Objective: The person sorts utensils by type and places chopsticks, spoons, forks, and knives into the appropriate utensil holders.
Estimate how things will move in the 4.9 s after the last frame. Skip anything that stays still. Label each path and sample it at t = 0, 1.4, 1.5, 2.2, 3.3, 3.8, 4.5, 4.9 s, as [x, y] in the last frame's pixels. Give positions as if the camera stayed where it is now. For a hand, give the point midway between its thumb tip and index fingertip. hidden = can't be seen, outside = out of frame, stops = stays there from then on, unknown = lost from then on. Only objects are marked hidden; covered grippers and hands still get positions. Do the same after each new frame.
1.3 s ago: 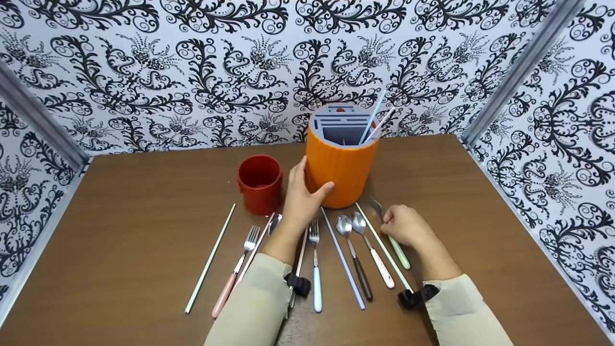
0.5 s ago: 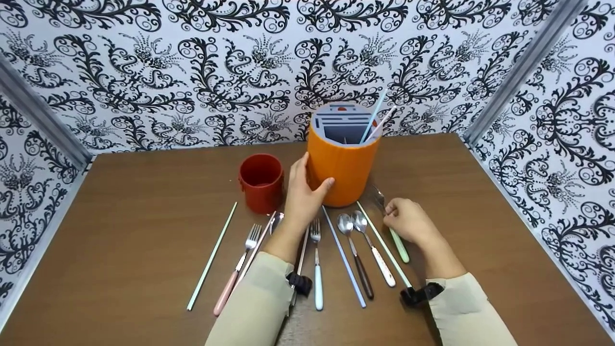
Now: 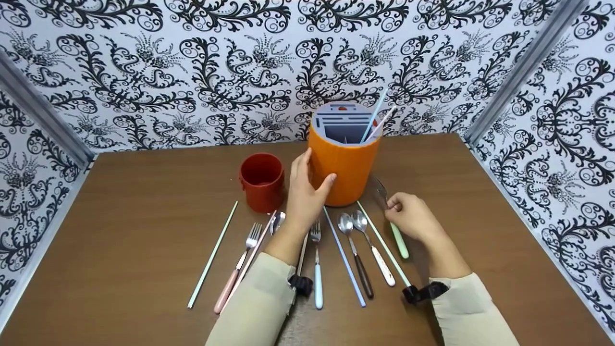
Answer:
green-handled fork: [393, 222] [397, 205] [396, 204] [394, 195] [344, 171] [320, 165] [298, 155] [293, 157]
left hand: [324, 164] [257, 167] [258, 170] [261, 175] stops
right hand: [390, 214] [395, 198] [396, 198] [395, 191] [345, 167] [322, 160] [301, 153] [295, 156]

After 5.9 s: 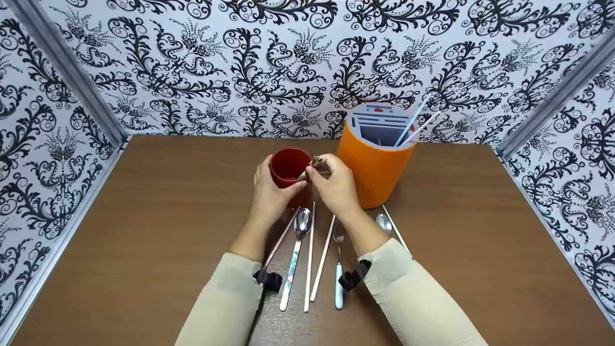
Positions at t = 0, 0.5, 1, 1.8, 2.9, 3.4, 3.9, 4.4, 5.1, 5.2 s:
green-handled fork: [309, 168] [303, 171] [290, 179] stops
left hand: [292, 171] [291, 171] [290, 171] [292, 171] [296, 164] [309, 160] [343, 153] [366, 157] [360, 159] [359, 160]
right hand: [310, 169] [305, 173] [304, 176] [307, 181] [350, 195] [384, 199] [407, 202] [420, 202] [415, 221] [413, 225]

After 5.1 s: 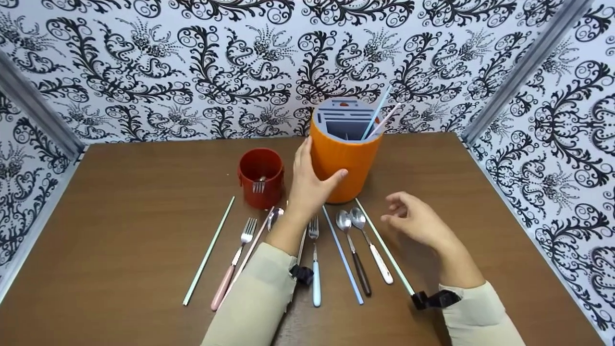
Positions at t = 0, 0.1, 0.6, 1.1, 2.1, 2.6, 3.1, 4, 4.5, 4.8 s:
pale green chopstick: [383, 245] [383, 245] [383, 245] [384, 246] [387, 243] [391, 239] [391, 235] [394, 204] [407, 165] [417, 139]
right hand: [387, 211] [385, 216] [380, 234] [383, 242] [387, 242] [389, 236] [390, 232] [396, 202] [407, 166] [415, 142]

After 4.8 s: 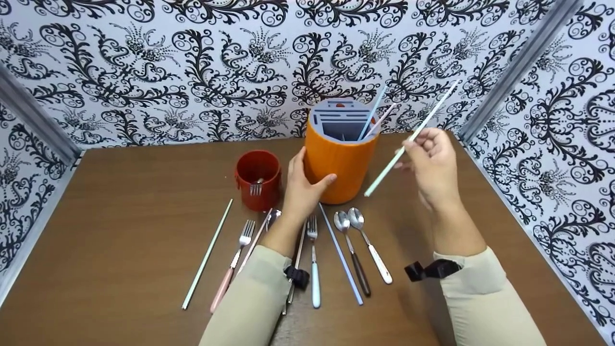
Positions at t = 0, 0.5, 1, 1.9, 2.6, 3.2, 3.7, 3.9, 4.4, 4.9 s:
pale green chopstick: [412, 138] [422, 109] [421, 101] [395, 101] [373, 116] stops
right hand: [411, 141] [418, 111] [414, 105] [384, 117] [383, 118] [386, 123] [386, 136] [385, 143] [384, 167] [383, 184]

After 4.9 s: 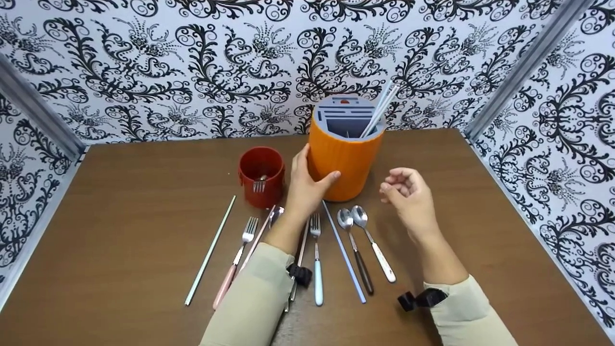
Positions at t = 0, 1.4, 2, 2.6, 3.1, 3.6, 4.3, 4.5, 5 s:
white-handled spoon: [374, 244] [374, 244] [374, 244] [376, 244] [378, 243] [378, 243] [380, 229] [380, 219] [380, 208]
right hand: [388, 182] [372, 229] [369, 237] [374, 240] [374, 240] [375, 239] [377, 222] [378, 215] [379, 203]

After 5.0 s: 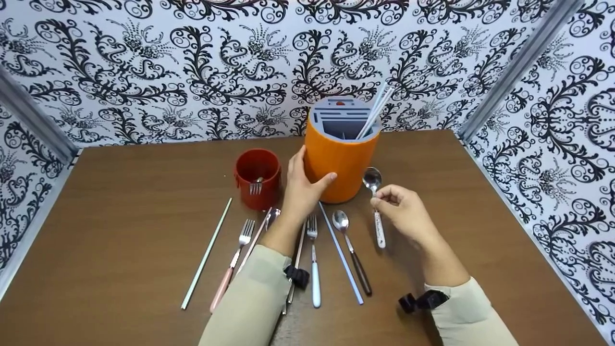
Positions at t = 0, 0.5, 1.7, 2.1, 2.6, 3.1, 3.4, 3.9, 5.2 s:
white-handled spoon: [377, 209] [375, 185] [353, 109] [346, 117] [340, 117] [335, 123] [330, 128] [324, 127] [324, 127]
right hand: [375, 204] [376, 182] [356, 108] [348, 118] [341, 124] [338, 127] [337, 127] [339, 130] [354, 177]

